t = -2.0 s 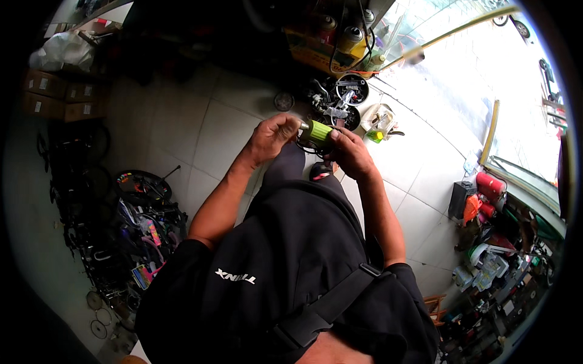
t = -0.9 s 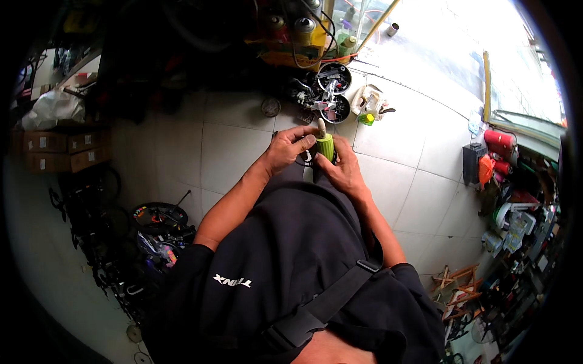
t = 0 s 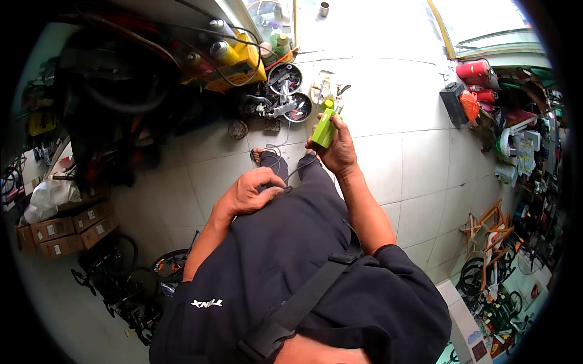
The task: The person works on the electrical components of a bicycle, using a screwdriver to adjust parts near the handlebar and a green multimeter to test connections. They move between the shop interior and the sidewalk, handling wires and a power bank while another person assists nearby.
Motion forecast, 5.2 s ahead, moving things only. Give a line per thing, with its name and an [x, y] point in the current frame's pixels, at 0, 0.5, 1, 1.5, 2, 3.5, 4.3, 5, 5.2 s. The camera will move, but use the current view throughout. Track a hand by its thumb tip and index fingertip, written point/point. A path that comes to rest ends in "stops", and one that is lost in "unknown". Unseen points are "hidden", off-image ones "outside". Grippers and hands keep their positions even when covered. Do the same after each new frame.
green handheld tool with cable and clips: [325, 130] [317, 133] [296, 146] [304, 152] [327, 160] [423, 220] [485, 291] [474, 293] [453, 255]
left hand: [279, 192]/[282, 188] [283, 186]/[286, 176] [275, 134]/[283, 117] [290, 132]/[292, 119] [312, 126]/[323, 132] [325, 144]/[333, 138] [298, 44]/[318, 48] [321, 43]/[340, 52] [416, 103]/[424, 121]
right hand: [337, 118]/[320, 118] [310, 126]/[310, 123] [286, 152]/[296, 130] [293, 157]/[302, 158] [318, 168]/[321, 160] [453, 243]/[445, 234] [473, 295]/[476, 284] [465, 299]/[464, 292] [457, 258]/[456, 250]

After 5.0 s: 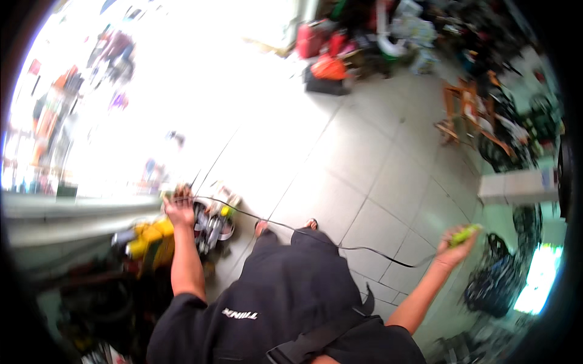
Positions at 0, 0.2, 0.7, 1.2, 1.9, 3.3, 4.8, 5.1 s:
green handheld tool with cable and clips: [462, 237] [415, 217] [443, 167] [462, 152] [473, 93] [470, 55] [433, 10] [427, 9]
left hand: [162, 197]/[176, 189] [241, 166]/[262, 166] [415, 156]/[411, 172] [455, 105]/[453, 118] [454, 77]/[457, 75] [474, 55]/[472, 54] [414, 9]/[416, 13] [400, 12]/[400, 17]
right hand: [473, 231]/[466, 226] [424, 211]/[415, 208] [446, 165]/[440, 161] [458, 159]/[452, 161] [472, 97]/[468, 93] [474, 57]/[471, 57] [431, 8]/[431, 11] [425, 7]/[425, 10]

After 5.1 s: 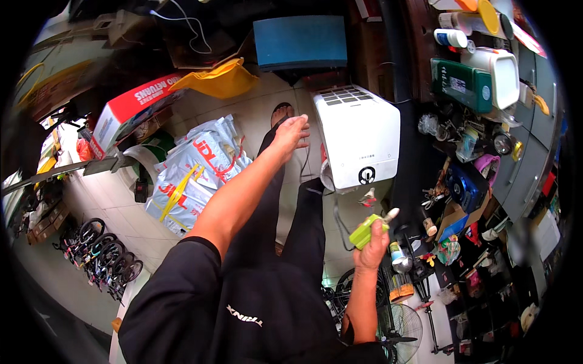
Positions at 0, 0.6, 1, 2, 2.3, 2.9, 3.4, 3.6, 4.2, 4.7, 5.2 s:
green handheld tool with cable and clips: [366, 232] [399, 180] [400, 185] [401, 187] [399, 184] [392, 209] [338, 275] [293, 288] [156, 281] [101, 255] [68, 224]
orange and gray battery: hidden [325, 82] [325, 82] [327, 82] [317, 88] [260, 195] [240, 298] [233, 298] [210, 295] [156, 273] [118, 251]
left hand: [305, 117]/[305, 120] [314, 121]/[324, 116] [313, 95]/[309, 78] [323, 87]/[319, 78] [304, 104]/[301, 87] [262, 206]/[241, 186] [251, 295]/[236, 283] [246, 299]/[232, 290] [222, 299]/[217, 293] [186, 291]/[188, 288] [125, 252]/[128, 250]
right hand: [382, 223]/[374, 219] [410, 173]/[405, 169] [407, 179]/[405, 174] [408, 183]/[406, 178] [404, 179]/[403, 175] [397, 202]/[395, 196] [338, 274]/[336, 264] [284, 287]/[285, 277] [151, 282]/[151, 273] [99, 257]/[99, 250] [66, 225]/[67, 219]

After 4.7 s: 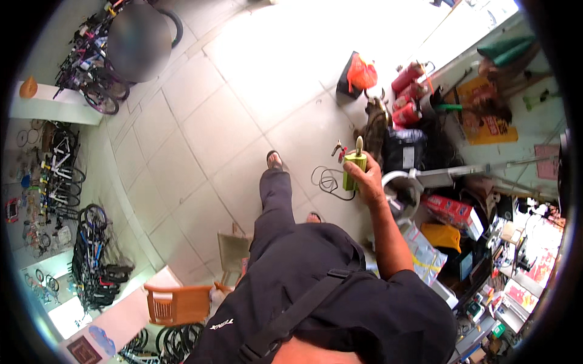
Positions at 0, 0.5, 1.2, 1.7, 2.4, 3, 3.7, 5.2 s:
green handheld tool with cable and clips: [353, 171] [347, 55] outside outside outside outside [454, 0] outside
orange and gray battery: [249, 238] [222, 138] [279, 10] outside outside outside outside [428, 4]
left hand: [239, 287]/[227, 279] [228, 150]/[217, 148] [277, 17]/[268, 19] outside outside outside outside outside
right hand: [347, 166]/[348, 158] [344, 46]/[344, 50] outside outside outside outside outside/[454, 2] outside

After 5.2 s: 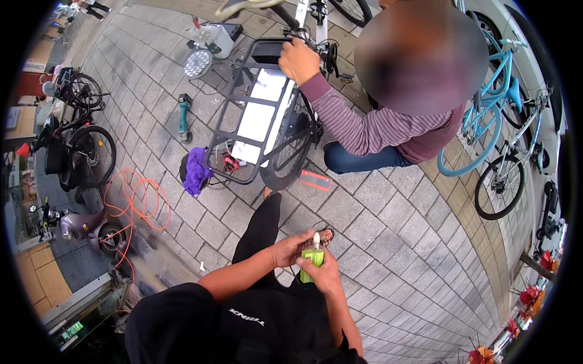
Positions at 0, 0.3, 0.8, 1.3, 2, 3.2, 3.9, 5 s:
green handheld tool with cable and clips: [312, 264] [326, 228] [363, 46] [355, 17] [335, 31] [318, 39] [299, 36] [302, 37]
left hand: [313, 228]/[324, 239] [264, 212]/[262, 218] [40, 91]/[72, 67] unknown
right hand: [300, 261]/[307, 251] [311, 225]/[319, 212] [347, 90]/[363, 88] [338, 65]/[329, 64] [343, 79]/[343, 74] [321, 65]/[315, 59] [313, 53]/[306, 51] [316, 54]/[310, 49]

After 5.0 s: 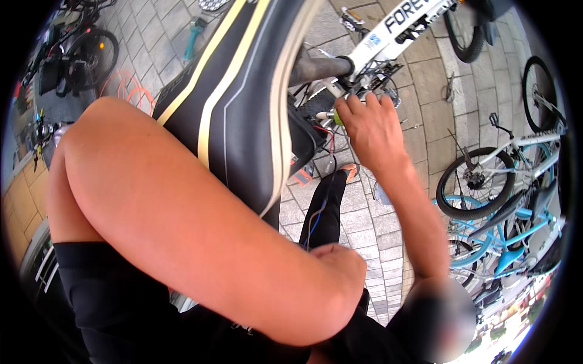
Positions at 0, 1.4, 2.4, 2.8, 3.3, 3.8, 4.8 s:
green handheld tool with cable and clips: [341, 116] [375, 205] [368, 184] [354, 192] [345, 190] [334, 193] [300, 165]
left hand: [296, 309]/[304, 301] [335, 214]/[330, 208] [332, 186]/[327, 181] [329, 203]/[322, 195] [337, 206]/[338, 203] [312, 200]/[316, 194] [319, 182]/[320, 177]
right hand: [353, 121]/[351, 109] [367, 222]/[371, 205] [360, 184]/[357, 178] [337, 194]/[334, 190] [329, 183]/[330, 183] [318, 197]/[320, 194] [297, 159]/[294, 151]

